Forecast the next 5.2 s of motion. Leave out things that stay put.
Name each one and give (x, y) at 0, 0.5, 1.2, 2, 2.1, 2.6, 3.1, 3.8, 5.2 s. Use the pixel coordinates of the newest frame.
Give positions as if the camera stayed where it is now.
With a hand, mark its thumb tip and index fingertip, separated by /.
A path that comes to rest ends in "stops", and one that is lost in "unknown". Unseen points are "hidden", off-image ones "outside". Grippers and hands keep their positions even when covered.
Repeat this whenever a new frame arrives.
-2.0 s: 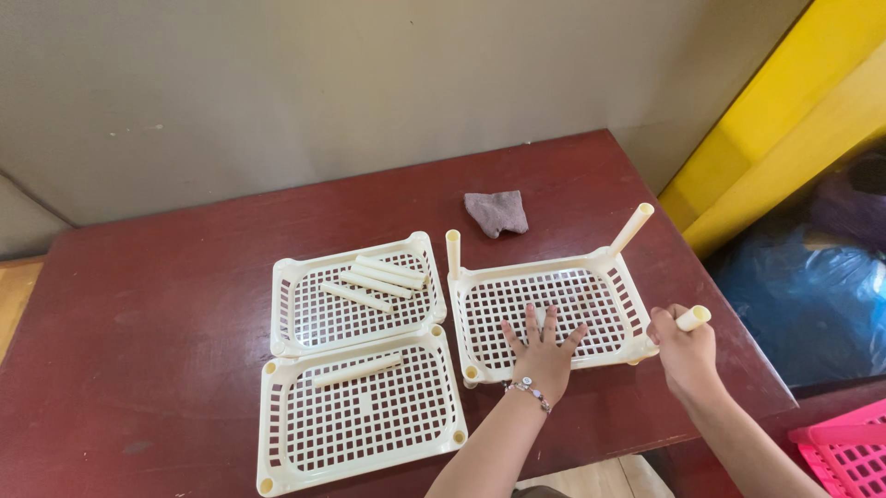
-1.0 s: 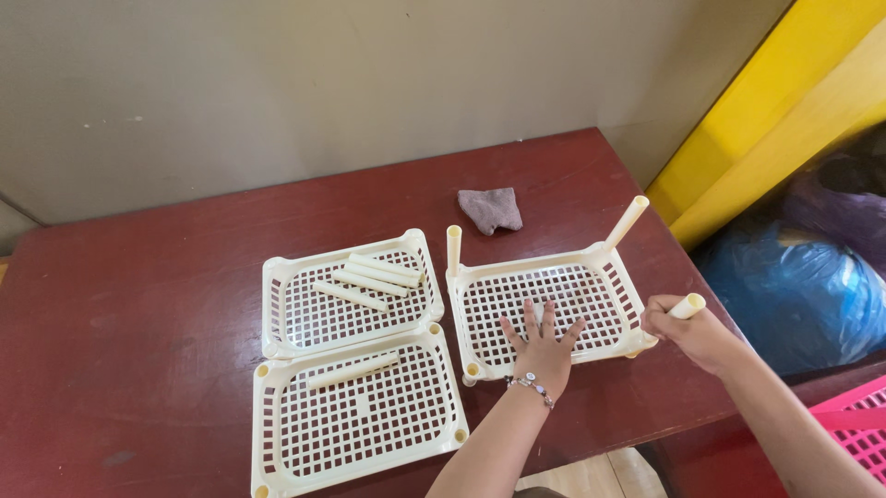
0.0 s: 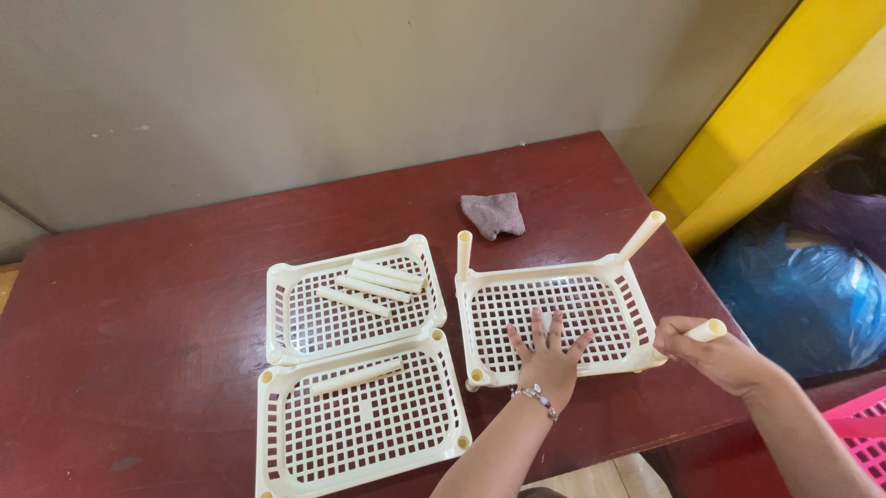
long cream plastic tube: (688, 339) (687, 332) (689, 329) (572, 353) (536, 343) (376, 396) stops
long cream plastic tube: (464, 255) (464, 255) (464, 255) (464, 255) (464, 255) (464, 255) (464, 255) (459, 275) (448, 279)
left hand: (562, 358)/(590, 330) (563, 358)/(587, 328) (560, 357)/(585, 327) (553, 328)/(548, 317) (515, 329)/(509, 321) (402, 387)/(391, 373) (481, 305)/(443, 278) (477, 265)/(473, 284) (472, 274)/(466, 289)
right hand: (658, 340)/(669, 354) (661, 315)/(677, 332) (663, 330)/(666, 342) (569, 367)/(556, 344) (543, 377)/(533, 345) (531, 395)/(501, 360) (521, 400)/(505, 368) (496, 394)/(487, 330) (492, 394)/(485, 331)

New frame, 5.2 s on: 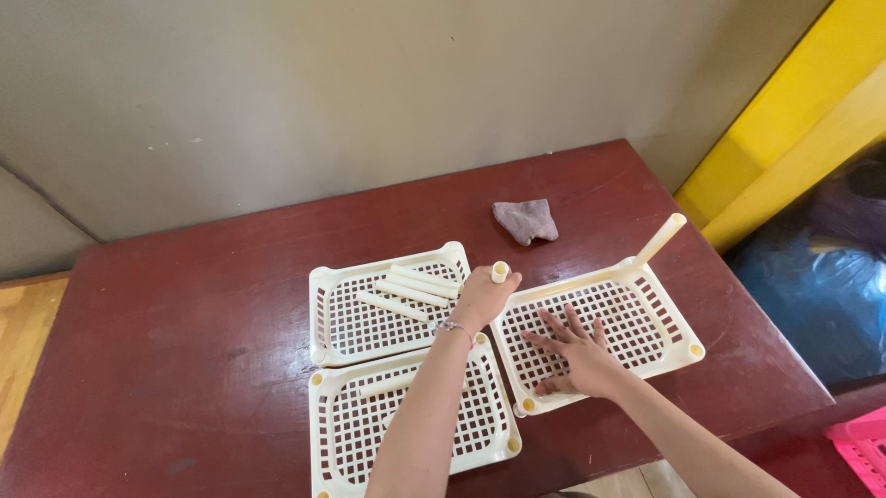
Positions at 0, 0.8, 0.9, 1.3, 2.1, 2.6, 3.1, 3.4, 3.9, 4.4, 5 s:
long cream plastic tube: (498, 282) (504, 241) (494, 297) (476, 352) (439, 461) stops
long cream plastic tube: (659, 241) (659, 241) (659, 241) (659, 241) (659, 241) (673, 244) (671, 241) (673, 242) (674, 244) (677, 241) (684, 243)
left hand: (519, 277)/(511, 292) (525, 260)/(491, 245) (499, 303)/(481, 288) (460, 386)/(451, 375) (618, 360)/(587, 321) (642, 388)/(612, 326) (642, 382)/(613, 322) unknown
right hand: (541, 397)/(529, 335) (542, 398)/(528, 336) (540, 398)/(527, 337) (543, 379)/(539, 338) (612, 351)/(601, 313) (651, 242)/(656, 243) (640, 244)/(658, 256) (655, 263)/(645, 253) (656, 265)/(657, 260) (646, 248)/(668, 253) (653, 255)/(671, 255)

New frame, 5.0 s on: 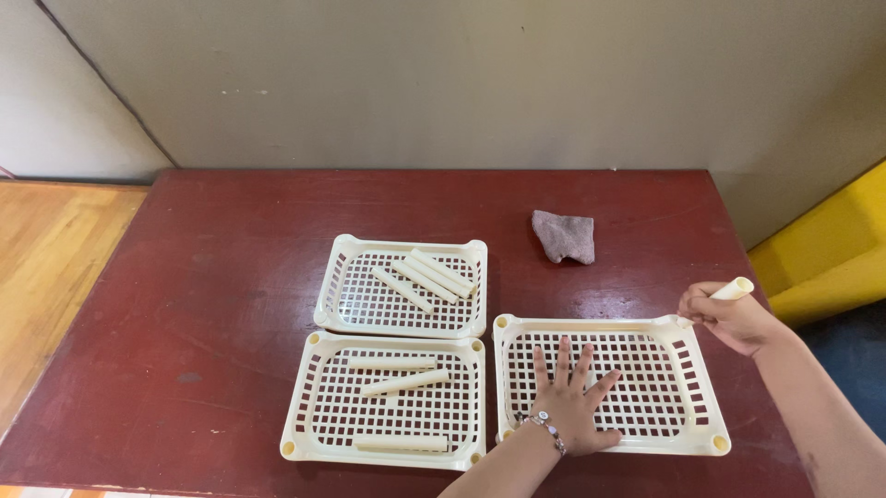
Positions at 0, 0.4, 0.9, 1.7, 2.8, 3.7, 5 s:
long cream plastic tube: (718, 300) (722, 304) (728, 302) (748, 303) (396, 420) (402, 428) (402, 428)
short cream plastic leg: (501, 424) (501, 424) (501, 424) (501, 424) (501, 424) (506, 391) (503, 351)
left hand: (617, 439)/(613, 372) (616, 438)/(614, 372) (619, 438)/(617, 372) (612, 432)/(614, 373) (424, 402)/(405, 374) (501, 396)/(513, 422) (497, 381)/(499, 357)
right hand: (683, 304)/(703, 309) (697, 287)/(703, 298) (702, 286)/(705, 293) (740, 300)/(746, 289) (560, 448)/(532, 410) (565, 421)/(548, 402) (562, 421)/(553, 410)

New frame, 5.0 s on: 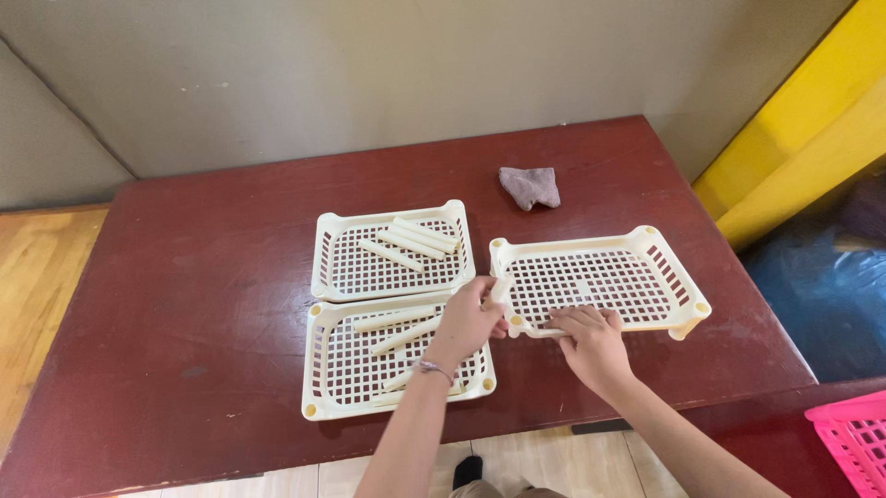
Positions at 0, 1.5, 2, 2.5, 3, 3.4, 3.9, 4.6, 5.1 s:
cream plastic lattice tray: (592, 284) (591, 285) (594, 286) (600, 283) (601, 290) (590, 273) (584, 305) (587, 317) (601, 299)
short cream plastic leg: (500, 289) (458, 331) stops
short cream plastic leg: (681, 331) (681, 331) (681, 331) (718, 317) (720, 317) (692, 333) (629, 267) (465, 374) (465, 374)
left hand: (501, 306)/(499, 288) (575, 364)/(560, 315) (561, 351)/(566, 346) (572, 343)/(576, 338) (569, 338)/(573, 333) (564, 330)/(567, 325) (553, 368)/(559, 367) (552, 382)/(557, 381) (564, 355)/(571, 352)
right hand: (561, 335)/(552, 326) (569, 349)/(566, 331) (709, 320)/(715, 302) (724, 292)/(702, 285) (717, 278)/(703, 280) (694, 297)/(677, 316) (627, 287)/(631, 255) (561, 251)/(560, 244) (687, 282)/(673, 274)

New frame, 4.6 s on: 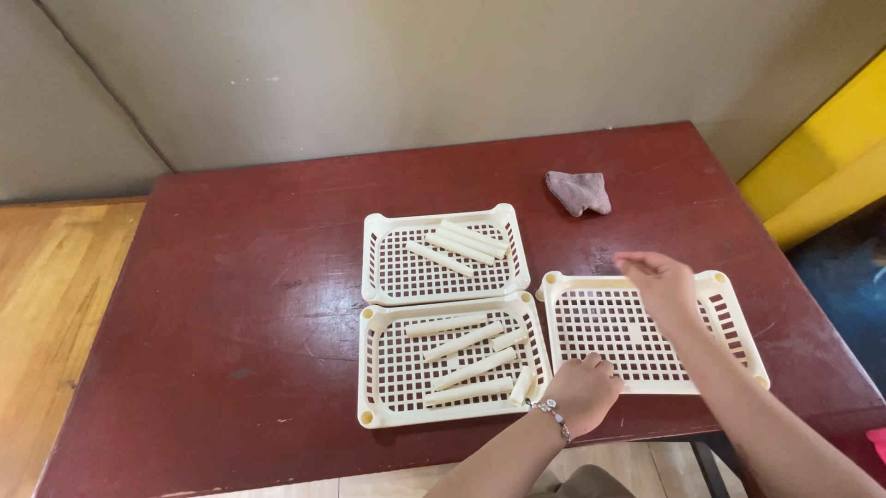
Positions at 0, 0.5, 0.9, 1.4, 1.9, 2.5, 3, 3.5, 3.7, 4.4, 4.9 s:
cream plastic lattice tray: (645, 332) (662, 315) (701, 289) (702, 303) (686, 304) (688, 282) (702, 288) (700, 276) (698, 279) (680, 252) (686, 307)
left hand: (604, 397)/(607, 396) (623, 371)/(628, 367) (664, 330)/(667, 317) (657, 353)/(657, 346) (624, 354)/(623, 348) (631, 330)/(623, 323) (642, 336)/(634, 328) (639, 326)/(628, 320) (633, 330)/(621, 323) (628, 315)/(615, 305) (649, 371)/(646, 368)
right hand: (620, 262)/(618, 255) (736, 298)/(718, 289) (723, 269)/(707, 265) (727, 272)/(710, 267) (758, 260)/(724, 259) (746, 261)/(728, 251) (757, 267)/(742, 250) (760, 247)/(733, 242) (764, 247)/(742, 236) (771, 226)/(736, 237) (730, 272)/(733, 252)

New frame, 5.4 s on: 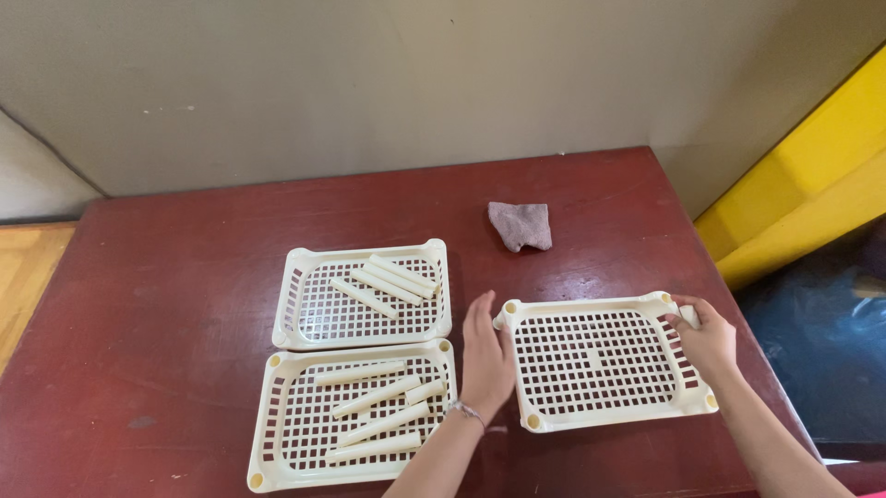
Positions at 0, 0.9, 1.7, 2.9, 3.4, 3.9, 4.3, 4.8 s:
cream plastic lattice tray: (604, 360) (645, 375) (592, 353) (581, 375) stops
cream plastic lattice tray: (354, 414) (354, 414) (354, 414) (354, 414) (380, 411) (442, 371) (544, 341) (589, 339)
long cream plastic tube: (375, 396) (375, 396) (375, 396) (375, 396) (375, 396) (449, 352) (546, 318) (598, 311)
long cream plastic tube: (374, 447) (374, 447) (374, 447) (374, 447) (374, 447) (452, 411) (544, 402) (592, 398)
long cream plastic tube: (382, 425) (382, 425) (382, 425) (382, 425) (382, 425) (462, 385) (542, 371) (590, 367)
short cream plastic leg: (425, 391) (425, 391) (425, 391) (425, 391) (425, 391) (504, 348) (593, 313) (642, 308)
short cream plastic leg: (424, 444) (424, 444) (424, 444) (424, 444) (424, 444) (519, 411) (613, 361) (665, 374)
short cream plastic leg: (688, 315) (693, 310) (668, 314) outside outside (321, 490) (514, 413) (633, 370)
short cream plastic leg: (500, 321) (557, 325) (433, 335) (241, 458) (241, 458) (337, 426) (491, 369) (579, 341)
left hand: (506, 326)/(494, 298) (573, 305)/(549, 338) (449, 328)/(447, 323) (307, 420)/(299, 398) (293, 428)/(289, 413) (347, 400)/(348, 373) (450, 366)/(444, 342) (500, 357)/(493, 333)
right hand: (669, 318)/(671, 301) (674, 318)/(677, 304) (664, 313)/(667, 299) (435, 374)/(440, 352) (484, 403)/(493, 354) (552, 353)/(562, 320) (643, 331)/(647, 300) (683, 344)/(688, 314)

